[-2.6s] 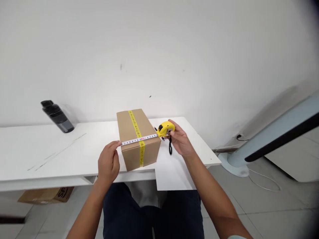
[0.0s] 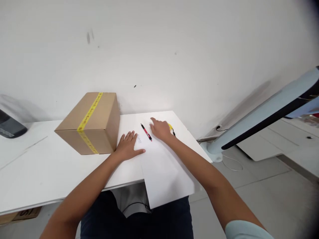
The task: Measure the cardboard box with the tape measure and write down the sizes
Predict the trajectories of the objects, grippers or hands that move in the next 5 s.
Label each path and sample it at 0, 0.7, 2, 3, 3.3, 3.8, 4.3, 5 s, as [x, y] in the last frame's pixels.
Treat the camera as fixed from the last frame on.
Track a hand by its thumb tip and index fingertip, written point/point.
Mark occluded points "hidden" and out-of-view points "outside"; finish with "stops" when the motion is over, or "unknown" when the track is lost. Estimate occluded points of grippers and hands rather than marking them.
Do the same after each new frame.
red and black pen: [147, 132] [155, 134] [151, 138] [152, 138] [153, 138] [153, 138] [153, 138] [147, 141]
right hand: [151, 124]/[151, 119] [147, 133]/[145, 141] [145, 143]/[145, 146] [146, 143]/[146, 146] [146, 143]/[146, 145] [146, 143]/[146, 146] [147, 143]/[147, 146] [145, 138]/[142, 134]

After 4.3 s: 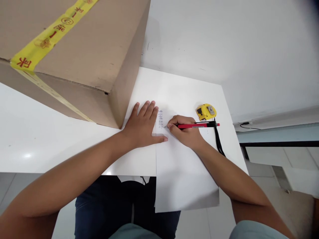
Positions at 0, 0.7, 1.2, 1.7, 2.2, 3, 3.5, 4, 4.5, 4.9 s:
yellow tape measure: [206, 112] [206, 112] [210, 112] [215, 111] hidden hidden hidden hidden hidden hidden
red and black pen: [192, 125] [175, 125] [176, 137] stops
left hand: [167, 138]/[157, 109] [165, 137]/[155, 105] [138, 156]/[134, 131] [133, 167]/[134, 144] unknown
right hand: [171, 127]/[170, 131] [167, 115]/[164, 108] [198, 108]/[198, 90] [209, 108]/[214, 103] unknown

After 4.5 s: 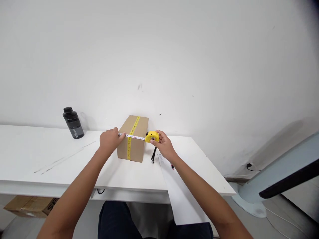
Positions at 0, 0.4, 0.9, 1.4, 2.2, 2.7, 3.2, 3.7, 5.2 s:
cardboard box with yellow tape: [133, 139] [133, 139] [133, 139] [133, 139] [139, 137] [145, 150] stops
yellow tape measure: [152, 137] [152, 137] [167, 151] [183, 177] [195, 181] [191, 170] [156, 172] [183, 141] [192, 160]
left hand: [125, 133]/[118, 137] [121, 132]/[115, 131] [129, 140]/[123, 142] [177, 174]/[169, 176] [143, 141]/[140, 133] [129, 157]/[132, 145] [133, 180]/[139, 177] [118, 154]/[121, 151] [144, 179]/[155, 179]
right hand: [151, 141]/[153, 132] [151, 141]/[153, 133] [166, 157]/[170, 146] [183, 186]/[186, 171] [196, 187]/[197, 175] [193, 176]/[195, 164] [160, 178]/[159, 160] [185, 142]/[184, 132] [196, 165]/[192, 150]

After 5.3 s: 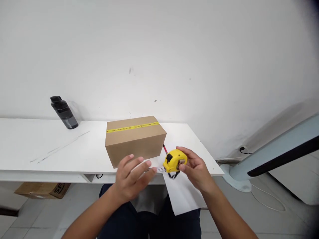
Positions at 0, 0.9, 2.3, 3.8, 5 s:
cardboard box with yellow tape: [135, 140] [132, 138] [134, 150] [137, 145] [137, 145]
yellow tape measure: [175, 161] [166, 149] [162, 134] [172, 156] [171, 152]
left hand: [147, 171]/[157, 172] [105, 161]/[107, 156] [111, 167]/[109, 153] [108, 151]/[112, 148] [115, 157]/[116, 148]
right hand: [179, 163]/[176, 147] [165, 147]/[158, 141] [162, 130]/[161, 125] [174, 162]/[174, 149] [173, 159]/[173, 146]

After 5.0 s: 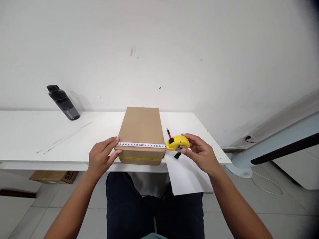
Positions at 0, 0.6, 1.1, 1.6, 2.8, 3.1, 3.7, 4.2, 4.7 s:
cardboard box with yellow tape: [141, 136] [141, 136] [141, 136] [137, 139] [140, 132] [133, 130] [126, 110] stops
yellow tape measure: [178, 143] [179, 147] [190, 170] [161, 174] [161, 193] [165, 187] [186, 124] [179, 120] [178, 120]
red and black pen: [169, 135] [169, 135] [169, 135] [169, 135] [169, 135] [169, 135] [169, 135] [169, 135] [185, 136]
white sheet of paper: [187, 166] [187, 166] [187, 166] [187, 166] [187, 166] [187, 166] [187, 166] [179, 158] [182, 160]
left hand: [118, 149]/[120, 139] [121, 154]/[122, 150] [160, 178]/[161, 164] unknown
right hand: [181, 150]/[181, 136] [183, 154]/[182, 140] [195, 173]/[187, 157] [159, 167]/[150, 155] [162, 185]/[153, 173] [168, 178]/[159, 169] [186, 119]/[187, 120] [181, 120]/[178, 119] [171, 133]/[171, 132]

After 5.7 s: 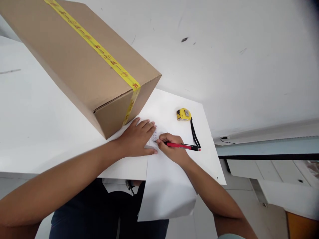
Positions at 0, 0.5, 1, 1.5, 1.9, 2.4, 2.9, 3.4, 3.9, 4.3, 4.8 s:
cardboard box with yellow tape: [91, 66] [91, 66] [91, 66] [91, 66] [91, 66] [91, 66] [91, 66] [91, 66] [91, 66] [82, 89] hidden
yellow tape measure: [184, 114] [184, 114] [184, 114] [184, 114] [184, 114] [184, 114] [184, 114] [184, 114] [181, 114] [186, 108] hidden
red and black pen: [178, 145] [178, 145] [179, 146] [179, 145] [180, 145] [181, 144] [180, 146] [169, 127] [165, 137] stops
left hand: [157, 152]/[156, 128] [157, 151]/[157, 128] [157, 151]/[157, 128] [157, 151]/[157, 128] [156, 151]/[156, 128] [156, 151]/[156, 127] [156, 151]/[156, 127] [150, 141]/[156, 122] unknown
right hand: [157, 141]/[159, 144] [158, 141]/[160, 144] [159, 142]/[161, 146] [159, 142]/[161, 146] [160, 141]/[163, 146] [161, 141]/[163, 146] [161, 141]/[163, 146] [167, 123]/[162, 115] [180, 108]/[181, 113] [190, 101]/[195, 96] unknown

